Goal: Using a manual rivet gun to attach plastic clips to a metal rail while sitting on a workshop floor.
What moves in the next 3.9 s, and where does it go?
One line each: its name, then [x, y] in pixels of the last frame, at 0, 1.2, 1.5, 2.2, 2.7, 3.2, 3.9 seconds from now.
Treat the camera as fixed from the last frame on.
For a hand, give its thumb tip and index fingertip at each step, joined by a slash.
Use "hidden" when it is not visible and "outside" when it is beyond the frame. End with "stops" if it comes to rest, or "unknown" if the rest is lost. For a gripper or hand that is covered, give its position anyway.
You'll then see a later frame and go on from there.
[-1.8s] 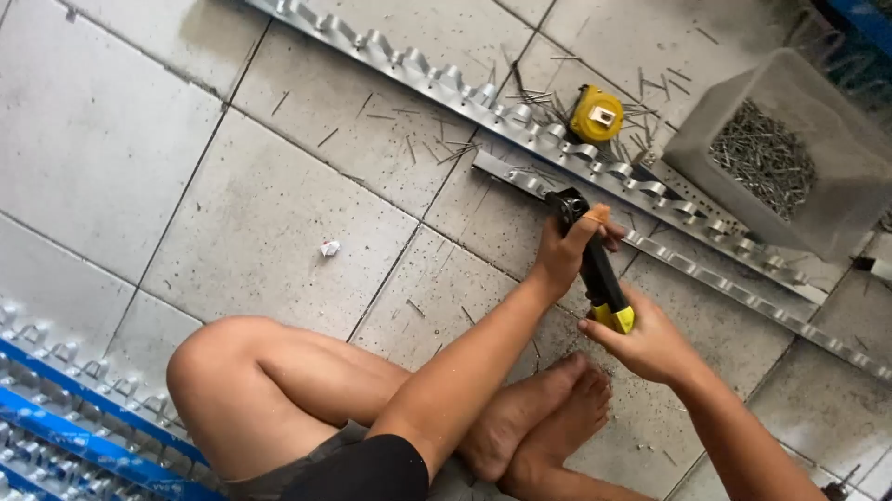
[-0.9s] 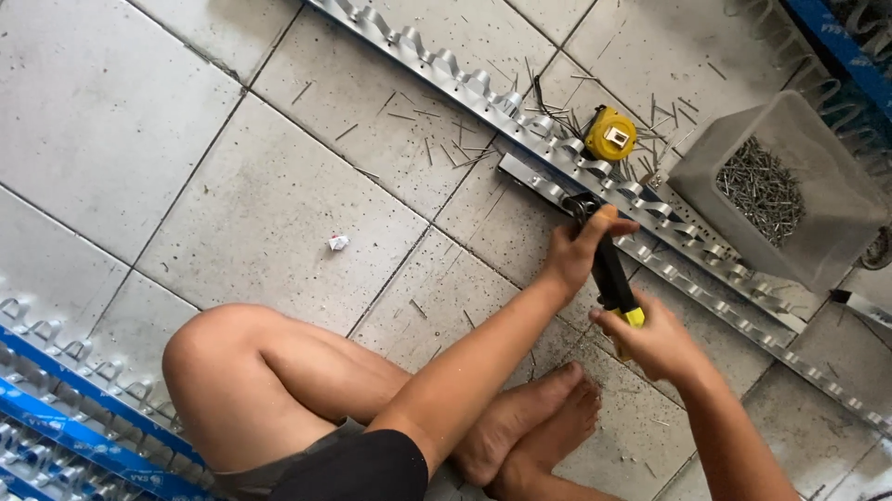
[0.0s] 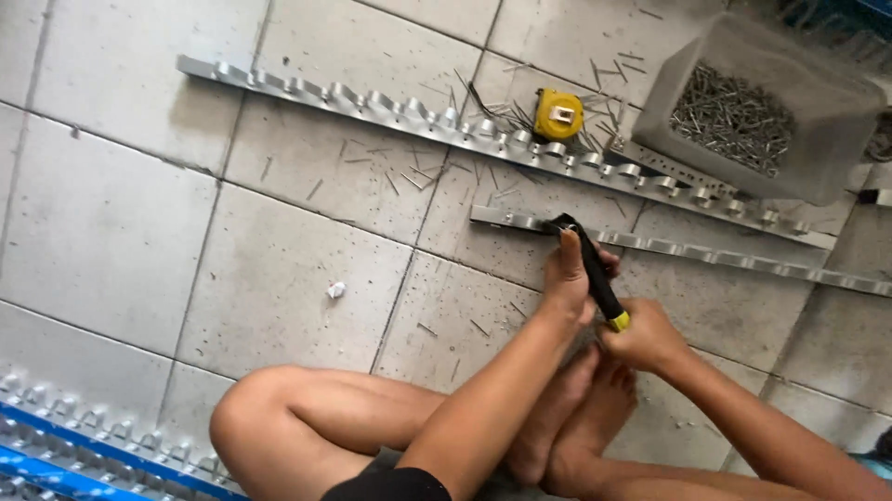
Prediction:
black rivet gun with yellow handles: [594, 271] [621, 268] [751, 305] [666, 282] [629, 268] [596, 256] [604, 318]
metal rail with clips: [697, 253] [697, 253] [690, 263] [588, 254] [157, 432] outside hidden
left hand: [561, 228]/[593, 251] [603, 220]/[635, 243] [671, 292]/[655, 253] [518, 311]/[524, 292] outside outside [570, 306]/[583, 286]
right hand: [600, 336]/[609, 330] [610, 330]/[626, 328] [718, 393]/[731, 406] [621, 339]/[626, 335] [548, 291]/[547, 282] [612, 281]/[607, 271] [657, 398]/[649, 363]

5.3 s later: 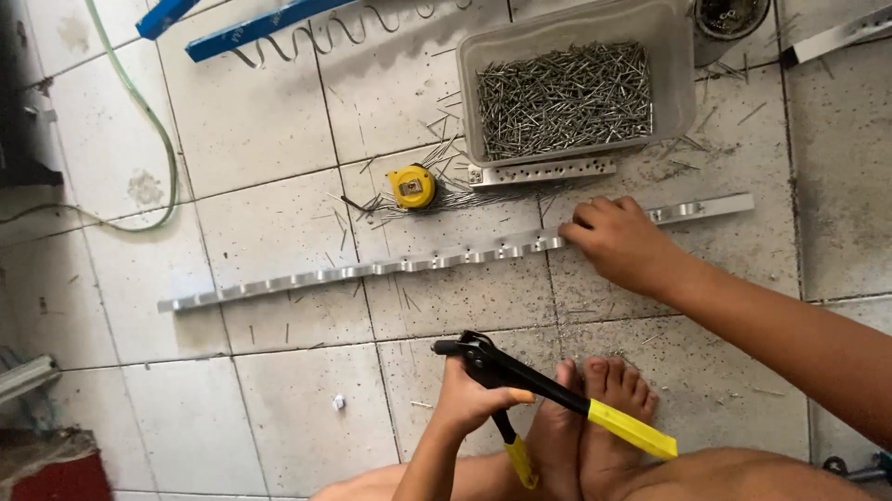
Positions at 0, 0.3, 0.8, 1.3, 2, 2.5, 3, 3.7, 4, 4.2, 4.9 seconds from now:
black rivet gun with yellow handles: [527, 390] [529, 392] [581, 385] [612, 385] [631, 403] [681, 289] [727, 286] [762, 314] [695, 305] [664, 323] [602, 305]
metal rail with clips: [467, 257] [434, 254] [434, 254] [434, 254] [434, 254] [434, 254] [437, 318] [402, 262] [383, 304] [368, 315] [354, 312]
left hand: [529, 396]/[499, 362] [546, 403]/[521, 381] [584, 412]/[565, 382] [600, 401]/[595, 364] [611, 432]/[609, 391] [610, 320]/[594, 263] [490, 308]/[481, 301] [441, 255]/[440, 251] [430, 305]/[423, 295] [396, 317]/[398, 304] [407, 307]/[398, 303]
right hand: [583, 242]/[564, 229] [612, 140]/[603, 134] [615, 85]/[607, 78] [543, 356]/[518, 353] [618, 387]/[575, 374] [673, 408]/[639, 331] [728, 376]/[696, 312] [747, 425]/[716, 352] [732, 374]/[704, 355] [704, 368]/[680, 376] [635, 337]/[652, 350]

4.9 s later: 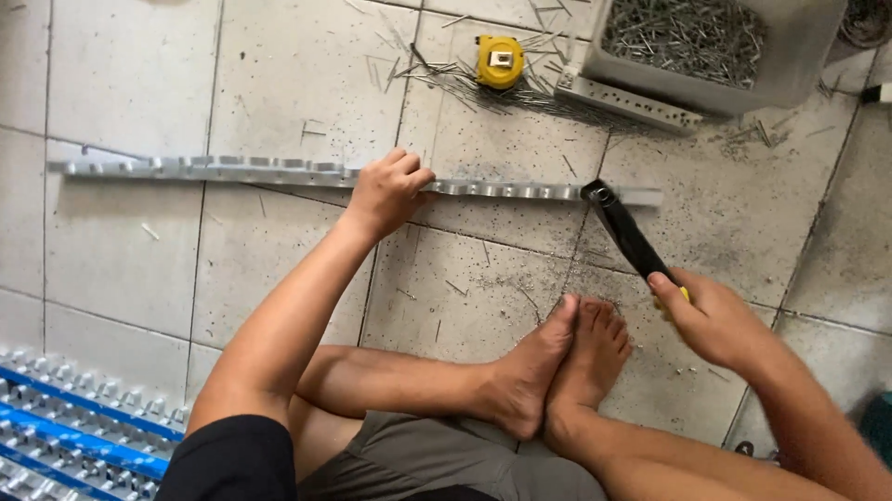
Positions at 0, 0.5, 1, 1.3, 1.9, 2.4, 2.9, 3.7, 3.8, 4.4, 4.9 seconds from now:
black rivet gun with yellow handles: [634, 246] [623, 233] [624, 255] [631, 256] [639, 255] [642, 251] [596, 216] [648, 286] [643, 289] [633, 226] [594, 250]
metal rail with clips: [369, 178] [350, 180] [350, 180] [350, 180] [350, 180] [350, 180] [350, 180] [350, 180] [350, 180] [350, 180] [301, 172]
left hand: [433, 190]/[427, 181] [626, 218]/[626, 230] [585, 210]/[632, 236] [591, 211]/[634, 234] [599, 193]/[642, 232] [619, 193]/[657, 237] [606, 225]/[588, 191] [643, 332]/[619, 282] [637, 335]/[622, 280] [664, 251]/[643, 242] [523, 222]/[511, 184]
right hand: [660, 281]/[661, 301] [642, 293]/[656, 291] [635, 323]/[649, 316] [662, 341]/[667, 299] [634, 330]/[658, 325] [634, 317]/[648, 317] [730, 99]/[725, 98] [623, 209]/[601, 170] [632, 230]/[601, 195] [695, 310]/[680, 234] [595, 325]/[605, 318]

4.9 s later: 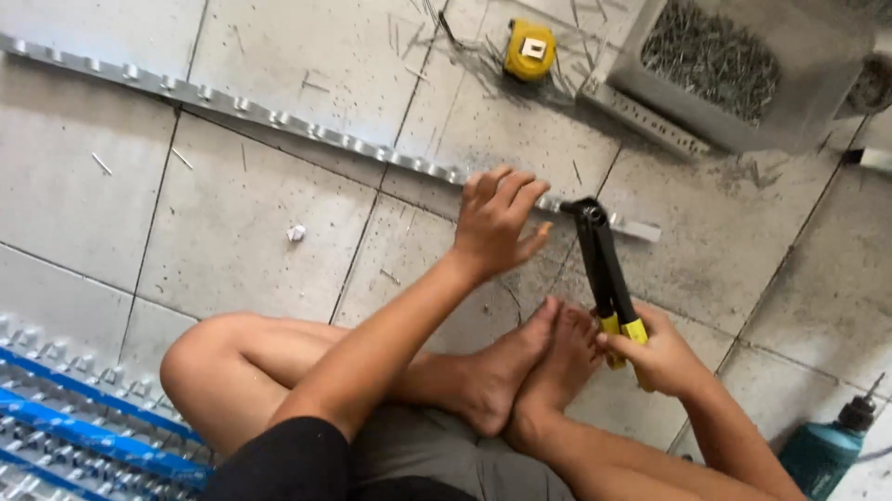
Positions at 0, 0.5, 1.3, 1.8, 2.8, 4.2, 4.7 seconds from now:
black rivet gun with yellow handles: [605, 271] [613, 275] [620, 280] [610, 279] [619, 266] [646, 307] [650, 323]
metal rail with clips: [321, 135] [316, 132] [355, 157] stops
left hand: [544, 232]/[543, 193] [547, 207]/[545, 196] [590, 206]/[618, 247] [577, 210]/[613, 247] [601, 218]/[629, 248] [643, 348]/[631, 296] [625, 359]/[621, 308]
right hand: [595, 344]/[604, 339] [613, 312]/[612, 340] [630, 354]/[654, 364] [612, 355]/[631, 331] [616, 334]/[623, 338] [688, 193]/[688, 176] [666, 276]/[639, 230]

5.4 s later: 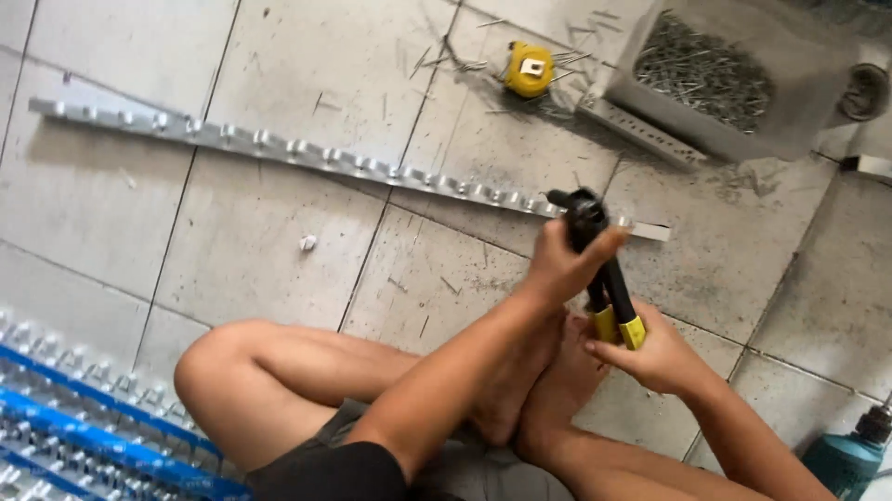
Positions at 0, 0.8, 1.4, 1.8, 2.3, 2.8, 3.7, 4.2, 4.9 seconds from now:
black rivet gun with yellow handles: [602, 267] [597, 255] [606, 268] [601, 268] [587, 272] [594, 270] [605, 264] [608, 250] [595, 324]
metal rail with clips: [355, 166] [355, 166] [355, 166] [355, 166] [355, 166] [355, 166] [355, 166] [355, 166] [461, 200]
left hand: [623, 238]/[606, 244] [526, 257]/[520, 223] [563, 205]/[589, 225] [559, 203]/[596, 234] [530, 217]/[586, 236] [531, 218]/[586, 240] [551, 206]/[582, 231] [559, 206]/[601, 213] [611, 332]/[590, 280]
right hand: [583, 353]/[593, 316] [612, 319]/[629, 303] [629, 344]/[649, 343] [608, 341]/[628, 342] [598, 328]/[610, 320] [606, 335]/[631, 314] [605, 343]/[625, 336] [604, 309]/[617, 314] [654, 222]/[664, 169]

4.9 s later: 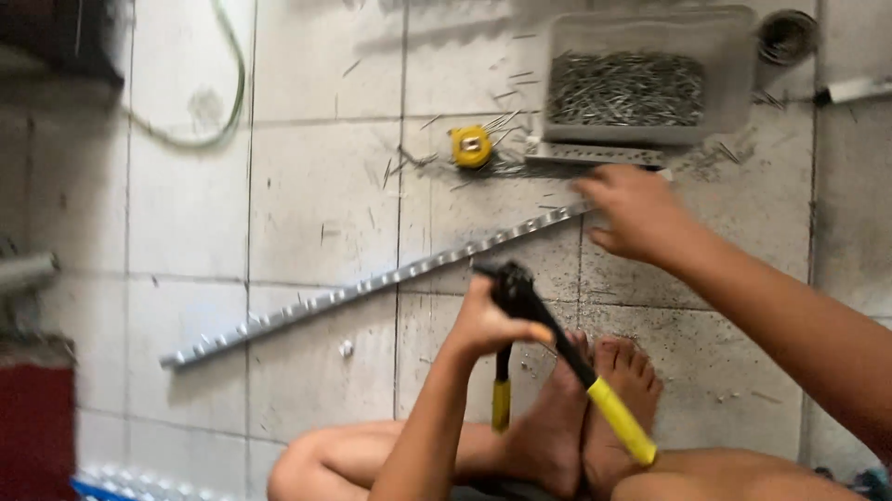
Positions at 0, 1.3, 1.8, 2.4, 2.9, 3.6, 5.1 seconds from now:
black rivet gun with yellow handles: [541, 334] [617, 319] [622, 320] [619, 317] [634, 326] [599, 254] [607, 269]
metal rail with clips: [418, 267] [468, 197] stops
left hand: [550, 337]/[530, 299] [641, 341]/[618, 313] [646, 347]/[620, 321] [647, 344]/[606, 319] [644, 356]/[612, 322] [608, 227]/[592, 241] [579, 244]/[585, 262]
right hand: [589, 233]/[578, 189] [672, 110]/[676, 103] [660, 116]/[656, 111] [686, 114]/[674, 89] [596, 253]/[582, 221] [616, 372]/[599, 288] [624, 314]/[642, 328]

